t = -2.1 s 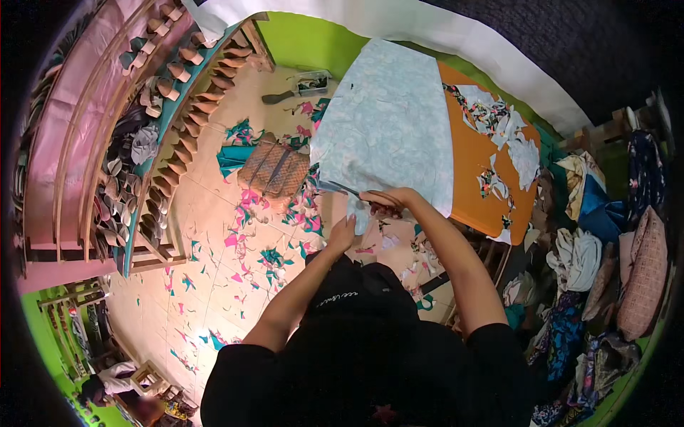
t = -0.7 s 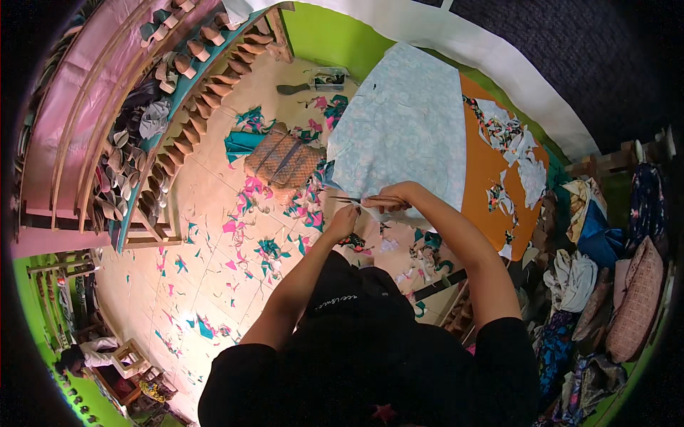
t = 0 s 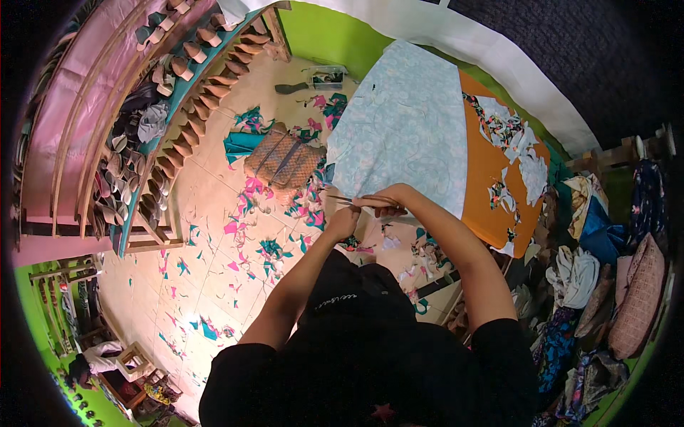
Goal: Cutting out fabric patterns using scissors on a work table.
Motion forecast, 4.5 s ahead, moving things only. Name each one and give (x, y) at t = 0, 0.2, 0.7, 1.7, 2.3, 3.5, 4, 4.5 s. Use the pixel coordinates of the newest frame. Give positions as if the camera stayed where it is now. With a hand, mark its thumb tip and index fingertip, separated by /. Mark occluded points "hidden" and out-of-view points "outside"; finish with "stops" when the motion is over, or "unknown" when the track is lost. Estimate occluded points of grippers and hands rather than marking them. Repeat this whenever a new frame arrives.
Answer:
large metal scissors: (361, 202) (364, 201) (369, 201) (362, 199) (363, 201) (441, 205) (470, 215) (508, 196)
small floral fabric piece with pale backing: (354, 232) (356, 230) (344, 225) (342, 227) (348, 226) (406, 177) (584, 159) (582, 137)
left hand: (359, 210)/(357, 212) (359, 208)/(358, 210) (344, 199)/(343, 193) (347, 204)/(350, 217) (357, 210)/(355, 216) (376, 159)/(377, 161) (427, 131)/(446, 138) (464, 117)/(462, 115)
right hand: (358, 200)/(381, 219) (362, 204)/(379, 218) (372, 199)/(388, 222) (368, 198)/(380, 218) (361, 200)/(382, 221) (428, 206)/(433, 218) (453, 216)/(464, 222) (495, 202)/(503, 209)

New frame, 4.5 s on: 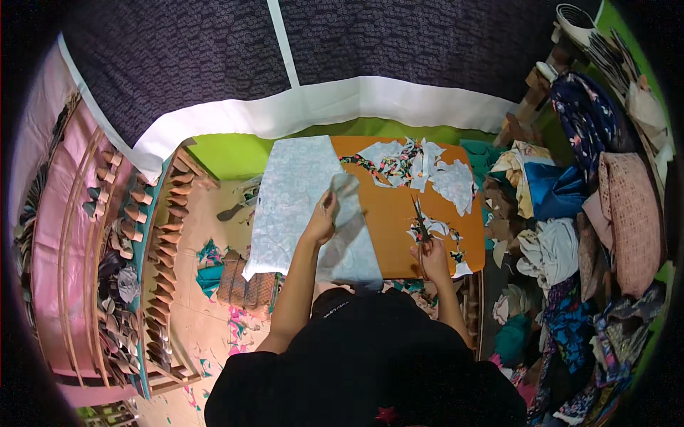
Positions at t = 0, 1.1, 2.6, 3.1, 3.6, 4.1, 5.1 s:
large metal scissors: (423, 233) (406, 235) (343, 268) (336, 264) (331, 265) stops
small floral fabric piece with pale backing: (344, 205) (349, 220) (336, 255) stops
left hand: (335, 195)/(339, 190) (318, 217)/(320, 222) (315, 252)/(308, 246) (324, 257)/(318, 258) (326, 258)/(318, 260) (325, 256)/(321, 258) (324, 262)/(315, 260)
right hand: (412, 247)/(427, 246) (401, 251)/(416, 243) (351, 269)/(348, 287) (338, 270)/(334, 285) stops

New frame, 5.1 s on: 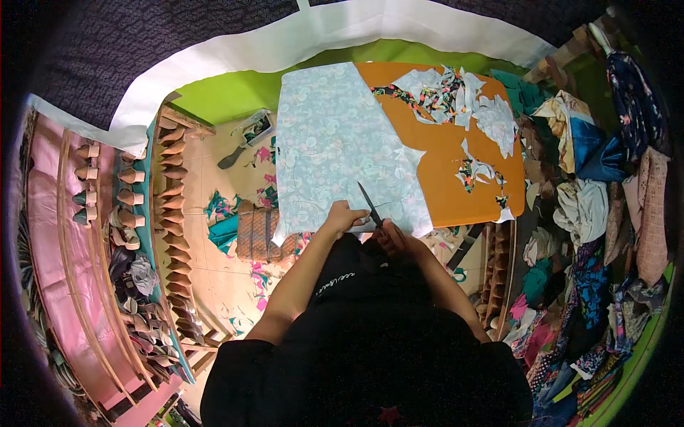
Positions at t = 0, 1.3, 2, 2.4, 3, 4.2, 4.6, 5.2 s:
left hand: (367, 213)/(355, 211) (366, 207)/(352, 213) (362, 209)/(348, 212) (363, 207)/(351, 211) (359, 201)/(341, 208) (358, 202)/(351, 205) (361, 209)/(353, 204) (362, 212)/(345, 202)

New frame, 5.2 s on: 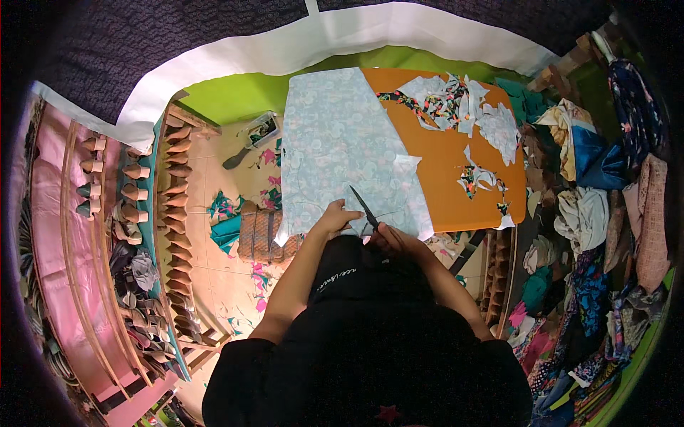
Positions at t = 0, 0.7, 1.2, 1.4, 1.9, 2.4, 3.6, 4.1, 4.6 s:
large metal scissors: (373, 221) (383, 209) (405, 207) (412, 206) (421, 203) (425, 200) (427, 195) (429, 201) (430, 205)
small floral fabric piece with pale backing: (383, 219) (367, 189) (376, 168) (381, 167) (392, 161) (394, 159) (403, 175) (407, 178) (415, 182)
left hand: (363, 215)/(348, 205) (356, 179)/(378, 183) (384, 167)/(388, 163) (396, 172)/(391, 157) (414, 175)/(406, 154) (418, 176)/(409, 150) (393, 148)/(355, 118) (414, 170)/(412, 162) (419, 174)/(415, 161)
right hand: (376, 231)/(374, 241) (400, 221)/(378, 233) (412, 232)/(397, 226) (421, 229)/(400, 225) (421, 223)/(405, 220) (445, 224)/(405, 216) (413, 232)/(432, 210) (425, 228)/(425, 213) (435, 221)/(407, 218)

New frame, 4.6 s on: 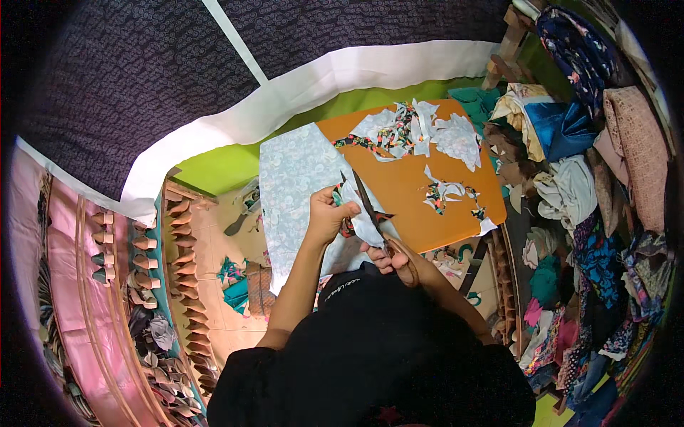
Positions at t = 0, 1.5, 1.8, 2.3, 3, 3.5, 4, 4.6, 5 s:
large metal scissors: (379, 230) (392, 219) (387, 219) stops
small floral fabric piece with pale backing: (358, 212) (366, 188) (361, 190) (366, 199) (364, 201) (371, 202) (379, 199) stops
left hand: (361, 204)/(356, 194) (359, 188)/(356, 188) (367, 198)/(360, 189) (372, 204)/(364, 195) (369, 209)/(363, 199) (374, 212)/(366, 205) (378, 214)/(372, 208) (374, 200)/(373, 203) (373, 198)/(372, 200)
right hand: (384, 243)/(364, 246) (393, 230)/(388, 228) (401, 220)/(384, 237) (390, 237)/(382, 235) (381, 247)/(387, 242) (383, 243)/(384, 242) (383, 244)/(385, 237) (383, 248)/(387, 238) (397, 230)/(380, 242)

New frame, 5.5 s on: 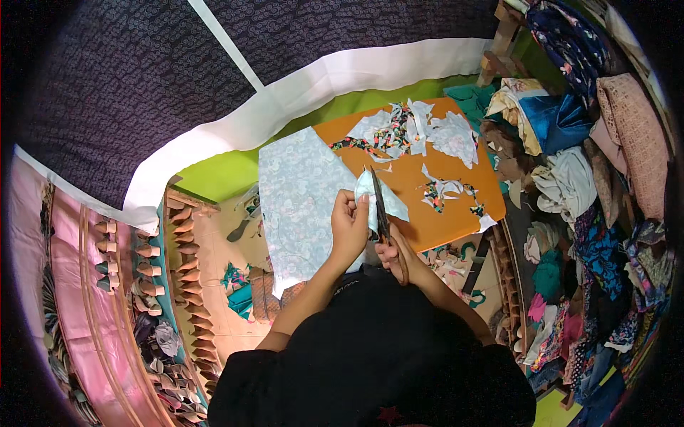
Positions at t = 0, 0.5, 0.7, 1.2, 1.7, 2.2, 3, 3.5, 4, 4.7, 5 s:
left hand: (366, 196)/(363, 203) (368, 201)/(365, 207) (371, 203)/(367, 210) (376, 209)/(372, 216) (381, 214)/(378, 219) (374, 208)/(363, 184) (363, 197)/(357, 200) (371, 204)/(362, 202) stops
right hand: (380, 243)/(381, 243) (379, 248)/(381, 240) (382, 245)/(379, 228) (383, 245)/(387, 234) (383, 247)/(388, 230) (382, 248)/(396, 234) (384, 243)/(389, 230) (389, 232)/(380, 241) (411, 236)/(373, 239) (387, 239)/(380, 243) (383, 240)/(381, 244)

